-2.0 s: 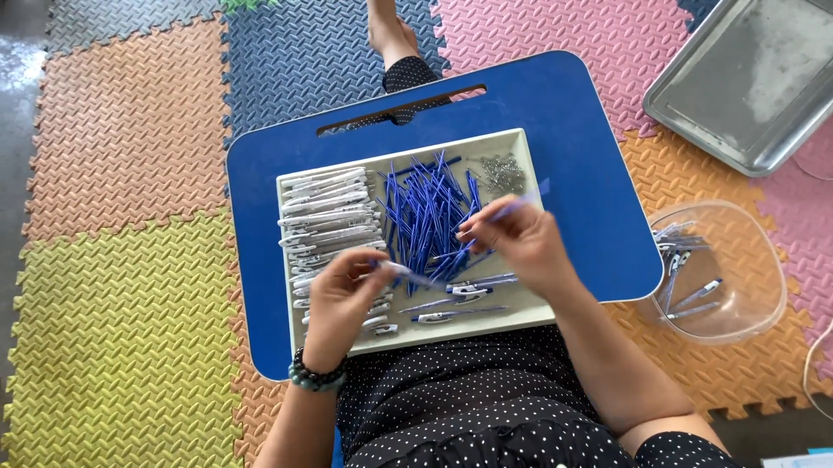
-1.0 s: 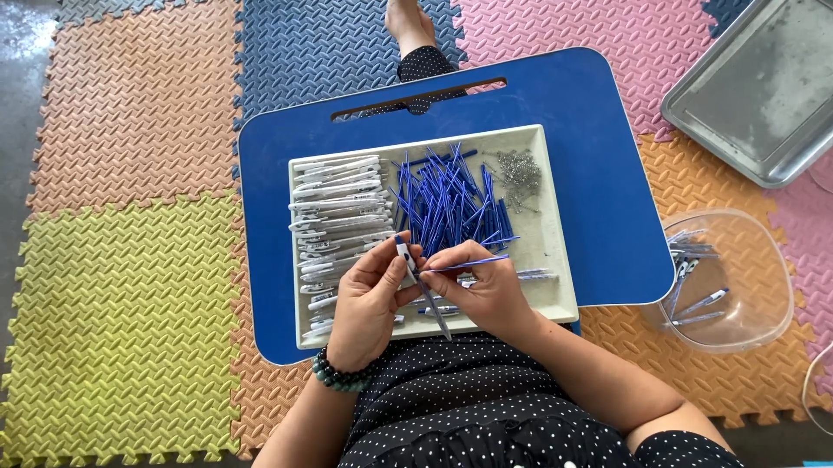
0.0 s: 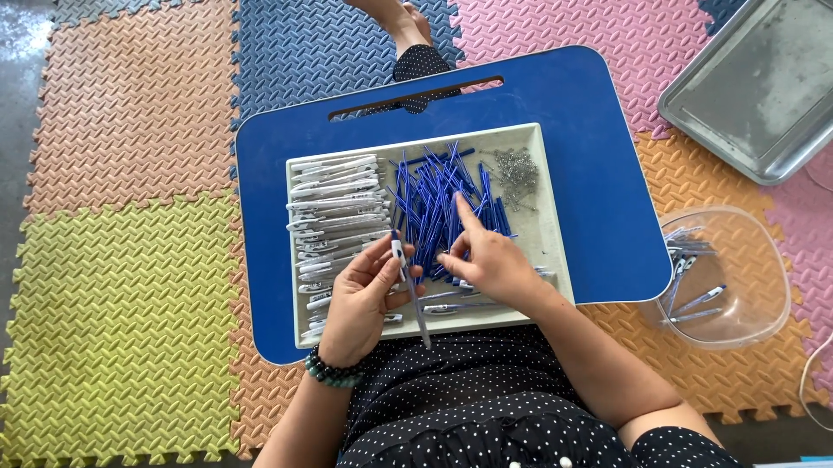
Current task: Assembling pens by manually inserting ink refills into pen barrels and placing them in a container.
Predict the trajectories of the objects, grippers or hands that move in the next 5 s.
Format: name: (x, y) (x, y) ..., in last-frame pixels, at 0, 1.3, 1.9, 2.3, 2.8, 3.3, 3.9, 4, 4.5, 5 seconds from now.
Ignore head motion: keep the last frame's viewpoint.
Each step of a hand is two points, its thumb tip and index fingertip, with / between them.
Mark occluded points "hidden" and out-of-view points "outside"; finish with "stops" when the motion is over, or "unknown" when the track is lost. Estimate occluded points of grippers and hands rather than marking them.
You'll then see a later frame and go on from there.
thin blue ink refill: hidden (480, 186) (426, 246) (424, 259) (488, 186) (529, 162) (498, 268) (503, 276) (486, 268) (464, 257)
white pen barrel with clip: (411, 289) (404, 322) (392, 320) (374, 303) (349, 261) (345, 229) (349, 238) hidden hidden hidden
white pen barrel with clip: (501, 280) (501, 280) (501, 280) (501, 280) (501, 280) (501, 280) (501, 280) (491, 280) (459, 281) (421, 302)
left hand: (393, 260)/(394, 233) (408, 286)/(419, 254) (403, 276)/(419, 258) (393, 265)/(402, 269) (311, 240)/(315, 215) (306, 236)/(302, 234) (336, 243)/(332, 235) (360, 252)/(360, 243) (443, 296)/(443, 273) (416, 294)/(417, 259)
right hand: (443, 262)/(459, 194) (501, 171)/(489, 169) (432, 236)/(422, 243) (427, 246)/(420, 254) (479, 206)/(476, 200) (520, 168)/(523, 169) (518, 276)/(523, 272) (517, 284)/(522, 276) (474, 302)/(474, 291) (430, 274)/(438, 265)

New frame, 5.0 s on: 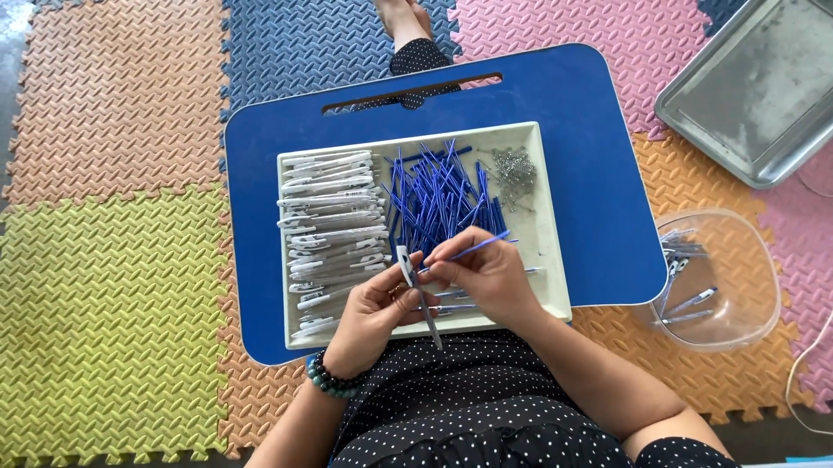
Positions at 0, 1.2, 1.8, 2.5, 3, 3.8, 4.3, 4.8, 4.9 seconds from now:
thin blue ink refill: (466, 252) (454, 299) (428, 230) (458, 199) (432, 219) (432, 259) (497, 161) (526, 144) (535, 144)
white pen barrel with clip: (420, 298) (420, 295) (422, 299) (404, 319) (401, 314) (392, 297) (321, 257) (347, 244) (346, 245)
left hand: (415, 289)/(417, 254) (416, 290)/(414, 257) (419, 299)/(422, 259) (409, 313)/(419, 273) (404, 305)/(404, 251) (396, 269)/(413, 261) (309, 245)/(302, 230) (350, 248)/(361, 242) (351, 247)/(360, 237)
right hand: (430, 269)/(439, 260) (421, 283)/(419, 284) (428, 237)/(426, 229) (482, 171)/(469, 174) (454, 202)/(449, 202) (428, 238)/(407, 250) (502, 177)/(497, 159) (521, 152)/(522, 148) (525, 157)/(521, 162)

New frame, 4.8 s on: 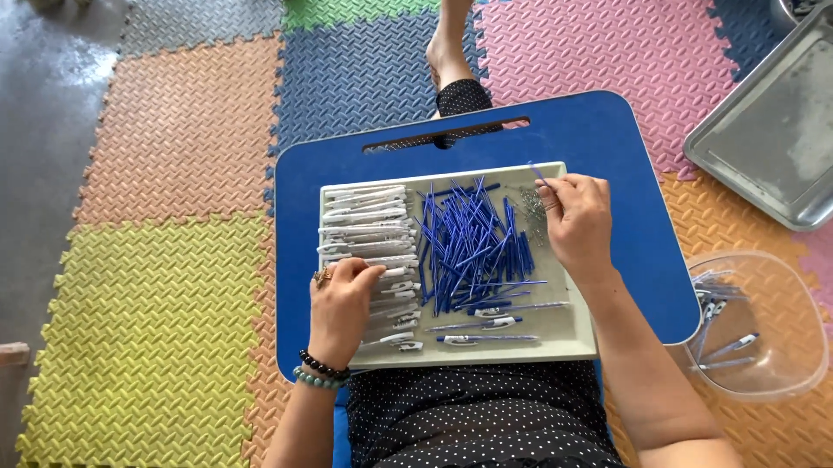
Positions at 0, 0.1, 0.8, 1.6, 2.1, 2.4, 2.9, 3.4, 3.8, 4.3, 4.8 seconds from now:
thin blue ink refill: (543, 181) (552, 180) (407, 285) (525, 299) (517, 292) (511, 287) (502, 317) (501, 334) (493, 294) (487, 283) (481, 273)
white pen barrel with clip: (518, 308) (518, 308) (518, 308) (509, 309) (444, 318) (442, 340) (448, 346) (446, 347) (441, 337) (442, 338) (443, 360)
left hand: (374, 276)/(384, 271) (374, 275)/(383, 266) (389, 288)/(383, 254) (397, 292)/(392, 263) (439, 319)/(441, 285) (440, 335)/(442, 293) (453, 352)/(455, 299) (454, 354)/(452, 297) (448, 337)/(442, 282) (450, 344)/(454, 294) (447, 366)/(464, 322)
right hand: (538, 188)/(539, 184) (542, 192)/(538, 197) (407, 295)/(420, 292) (526, 308)/(538, 303) (475, 326)/(471, 327) (478, 309)/(481, 293) (458, 332)/(463, 320) (455, 339)/(462, 328) (454, 313)/(472, 259) (473, 272)/(481, 243) (499, 242)/(485, 256)

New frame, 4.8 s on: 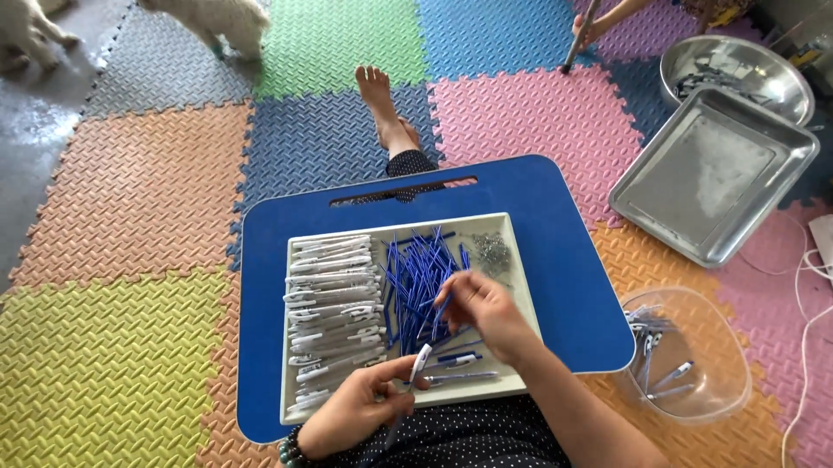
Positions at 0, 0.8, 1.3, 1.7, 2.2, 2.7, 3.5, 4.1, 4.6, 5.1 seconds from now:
thin blue ink refill: (441, 312) (430, 331) (423, 342) (428, 330) (434, 320) (441, 317) (527, 246) (517, 255) (493, 282) (467, 311)
white pen barrel with clip: (407, 390) (412, 387) (397, 386) (390, 391) (393, 390) (393, 393) (335, 330) hidden hidden hidden
left hand: (411, 405)/(427, 361) (417, 389)/(428, 350) (411, 360)/(421, 352) (404, 357)/(413, 364) (402, 359)/(412, 364) (404, 361)/(413, 369) (346, 349)/(354, 331) (378, 359)/(368, 328) (381, 357)/(368, 323) (372, 356)/(363, 330)
right hand: (456, 283)/(444, 295) (428, 330)/(421, 340) (427, 330)/(410, 339) (442, 311)/(429, 310) (440, 312)/(423, 318) (436, 323)/(430, 317) (511, 252)/(515, 248) (500, 259)/(502, 252) (445, 370)/(451, 355) (447, 355)/(453, 353)

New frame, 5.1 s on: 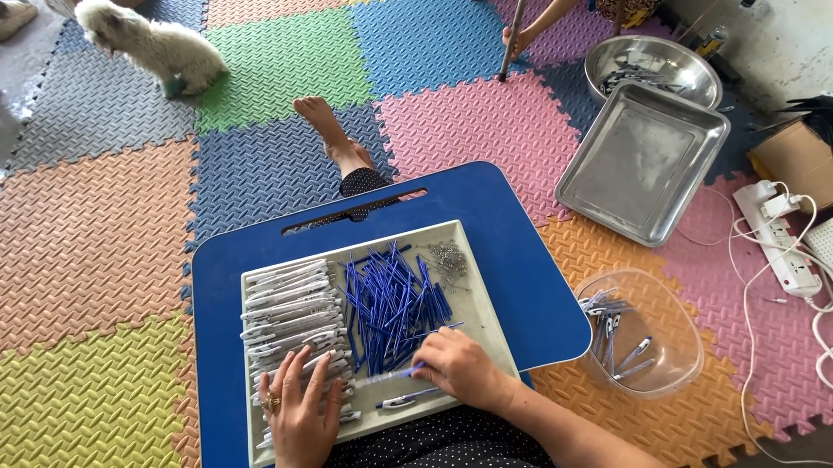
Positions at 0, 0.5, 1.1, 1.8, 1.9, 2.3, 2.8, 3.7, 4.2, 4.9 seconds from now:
thin blue ink refill: (427, 323) (402, 358) (419, 315) (427, 318) (426, 328) (421, 345) (416, 353) (397, 328) (388, 316) (393, 334)
white pen barrel with clip: (394, 376) (355, 374) (378, 384) (381, 368) (382, 368) (382, 368) (380, 371) (374, 385) (371, 391) (385, 410)
left hand: (339, 382)/(328, 357) (345, 382)/(345, 372) (381, 380)/(381, 346) (378, 365)/(382, 331) (379, 366)/(382, 332) (380, 370)/(380, 334) (380, 370)/(380, 337) (378, 385)/(377, 351) (378, 394)/(383, 358) (387, 393)/(392, 361)
right hand: (413, 370)/(419, 367) (389, 381)/(387, 366) (413, 314)/(389, 323) (398, 343)/(400, 332) (393, 349)/(396, 339) (383, 362)/(385, 354) (383, 364)/(382, 356) (372, 325)/(375, 333) (395, 290)/(388, 295) (388, 341)/(371, 351)

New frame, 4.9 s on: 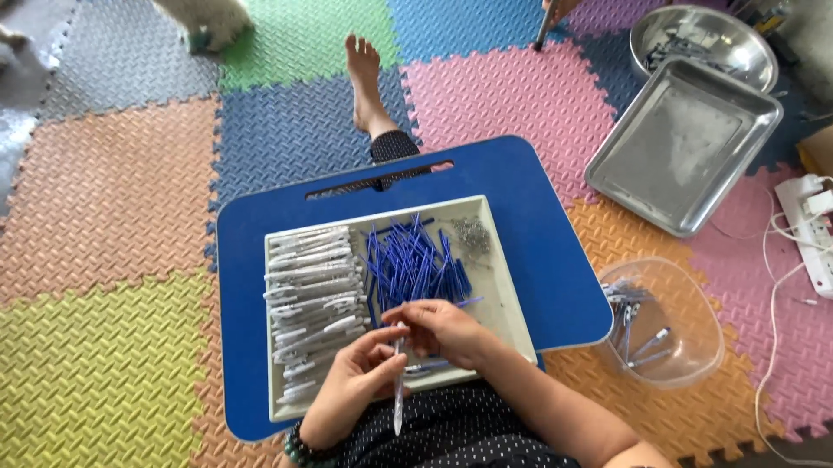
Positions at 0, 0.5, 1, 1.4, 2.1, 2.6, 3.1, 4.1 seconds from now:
thin blue ink refill: (410, 304) (413, 316) (415, 299) (451, 246) (494, 207) hidden hidden (436, 293)
white pen barrel with clip: (398, 377) (380, 382) (373, 386) (358, 371) (312, 254) (313, 251) hidden hidden
white pen barrel with clip: (436, 365) (436, 365) (436, 365) (436, 365) (436, 365) (436, 365) (431, 360) (390, 343)
left hand: (402, 362)/(408, 331) (387, 347)/(403, 338) (380, 353)/(395, 339) (361, 338)/(373, 313) (313, 258)/(324, 250) (317, 269)/(328, 254) (405, 370)/(403, 364) (385, 331)/(369, 293)
right hand: (405, 311)/(387, 319) (415, 300)/(405, 294) (422, 290)/(409, 300) (449, 245)/(437, 253) (483, 210)/(481, 218) (467, 290)/(460, 284) (443, 337)/(447, 330) (414, 311)/(415, 301)

